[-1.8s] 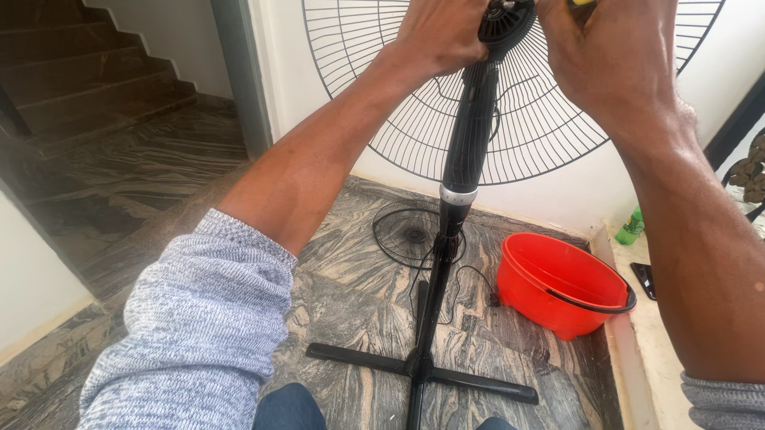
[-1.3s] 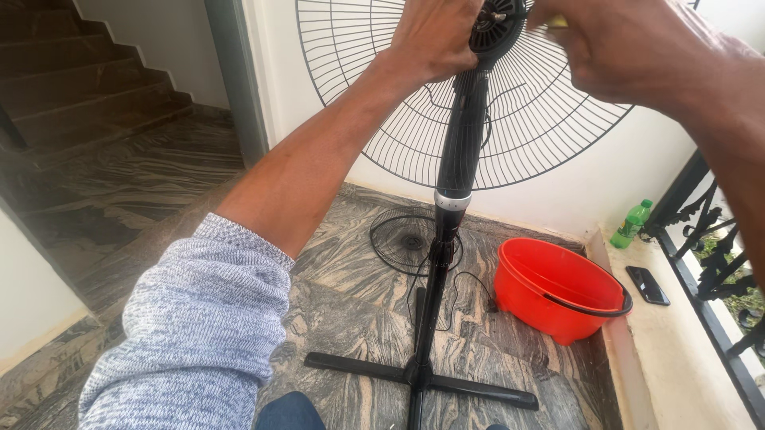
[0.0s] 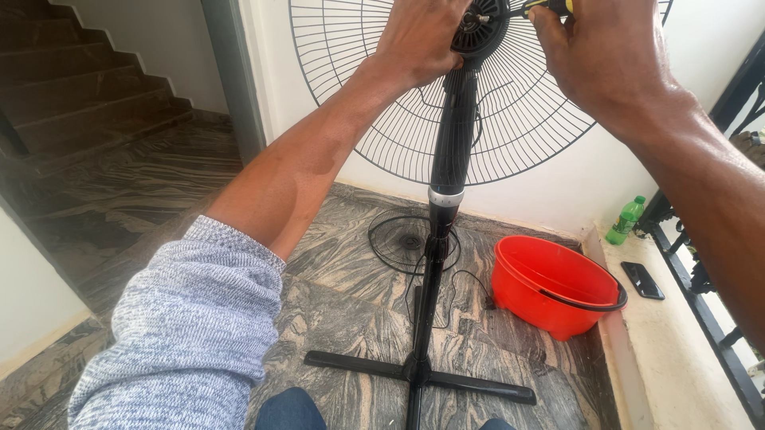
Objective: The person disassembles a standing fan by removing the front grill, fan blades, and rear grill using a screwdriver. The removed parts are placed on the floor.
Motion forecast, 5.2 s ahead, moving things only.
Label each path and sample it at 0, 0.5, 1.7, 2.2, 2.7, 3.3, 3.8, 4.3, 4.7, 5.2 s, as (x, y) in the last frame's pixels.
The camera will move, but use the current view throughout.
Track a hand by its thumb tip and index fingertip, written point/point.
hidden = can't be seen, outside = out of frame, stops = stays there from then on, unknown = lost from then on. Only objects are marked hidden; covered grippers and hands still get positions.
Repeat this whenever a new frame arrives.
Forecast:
yellow and black screwdriver: (544, 7) (533, 15) (538, 7) (524, 15) (513, 23) (503, 31) (336, 418) (336, 418) outside outside
left hand: (461, 57)/(460, 14) (461, 56)/(461, 12) (460, 49)/(453, 20) (460, 58)/(451, 28) (461, 60)/(449, 35) (457, 65)/(448, 38) unknown
right hand: (534, 19)/(546, 8) (519, 23)/outside (512, 11)/(526, 7) (522, 7)/(523, 29) (536, 10)/(535, 22) (521, 43)/(522, 23) (422, 147)/(430, 130) (449, 315)/(445, 308) outside outside

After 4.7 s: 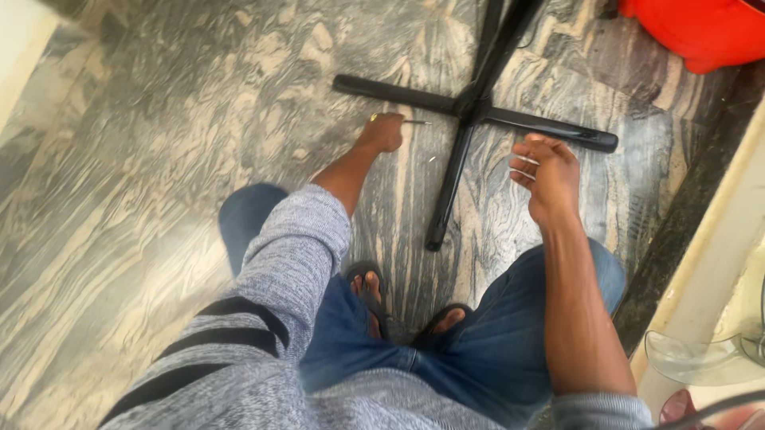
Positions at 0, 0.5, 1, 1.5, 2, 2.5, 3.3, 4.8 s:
yellow and black screwdriver: (392, 119) (406, 140) (449, 124) hidden hidden hidden hidden hidden
left hand: (398, 133)/(400, 116) (397, 154)/(398, 140) (450, 136)/(446, 133) outside outside unknown
right hand: (533, 134)/(529, 127) (523, 137)/(519, 135) (473, 136)/(480, 117) (665, 4)/outside outside unknown

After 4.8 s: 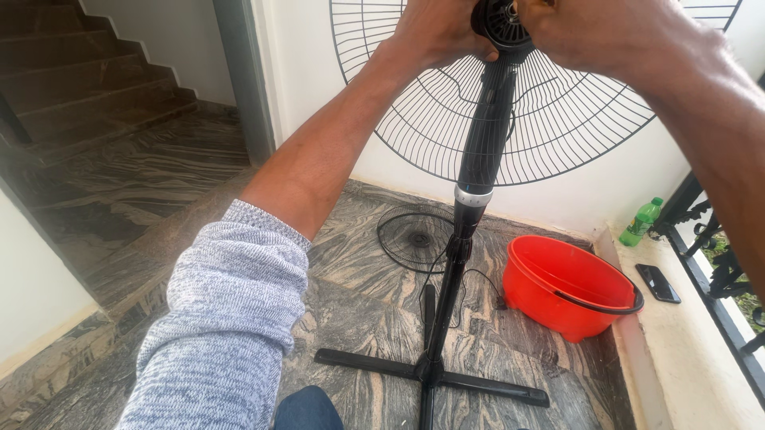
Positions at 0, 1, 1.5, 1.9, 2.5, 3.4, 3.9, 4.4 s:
left hand: (491, 61)/(485, 16) (485, 62)/(484, 11) (480, 52)/(475, 12) (474, 44)/(473, 8) (478, 47)/(480, 5) (496, 1)/(490, 8) outside (502, 0)/(488, 5)
right hand: outside/(531, 17) (535, 12)/(546, 17) (516, 21)/(533, 25) (534, 22)/(543, 21) (528, 28)/(545, 32) (534, 25)/(539, 30) (516, 14)/(533, 23) (520, 18)/(536, 10)

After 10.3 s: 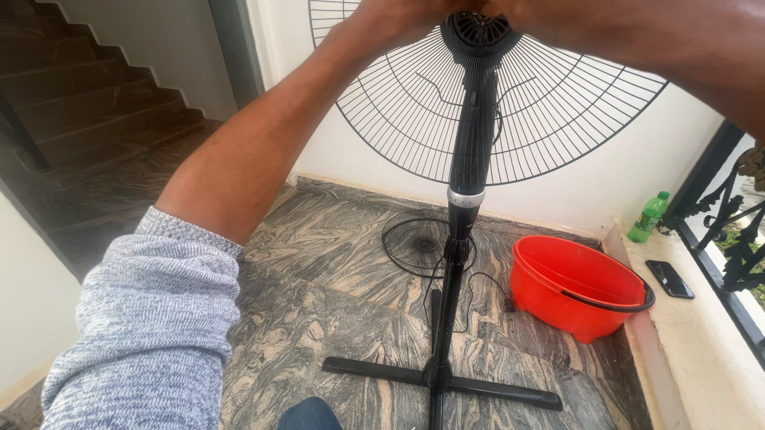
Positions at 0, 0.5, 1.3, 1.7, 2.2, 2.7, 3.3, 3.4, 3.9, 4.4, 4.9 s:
right hand: (489, 15)/(501, 15) (514, 3)/(527, 8) (591, 11)/outside (582, 4)/outside (555, 3)/outside (556, 16)/outside (584, 2)/outside (571, 2)/outside (553, 15)/(560, 1) (551, 7)/outside (559, 8)/outside

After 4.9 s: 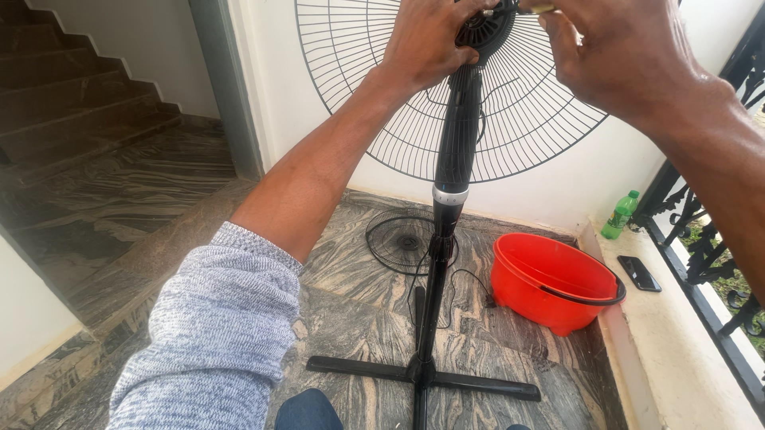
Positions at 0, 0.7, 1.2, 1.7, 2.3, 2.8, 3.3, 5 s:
right hand: (551, 21)/(539, 7) (567, 14)/(563, 12) (573, 11)/(563, 18) (571, 14)/(569, 14) (569, 16)/(569, 6) (579, 15)/(571, 20) (567, 11)/(571, 5) (574, 18)/(576, 8)

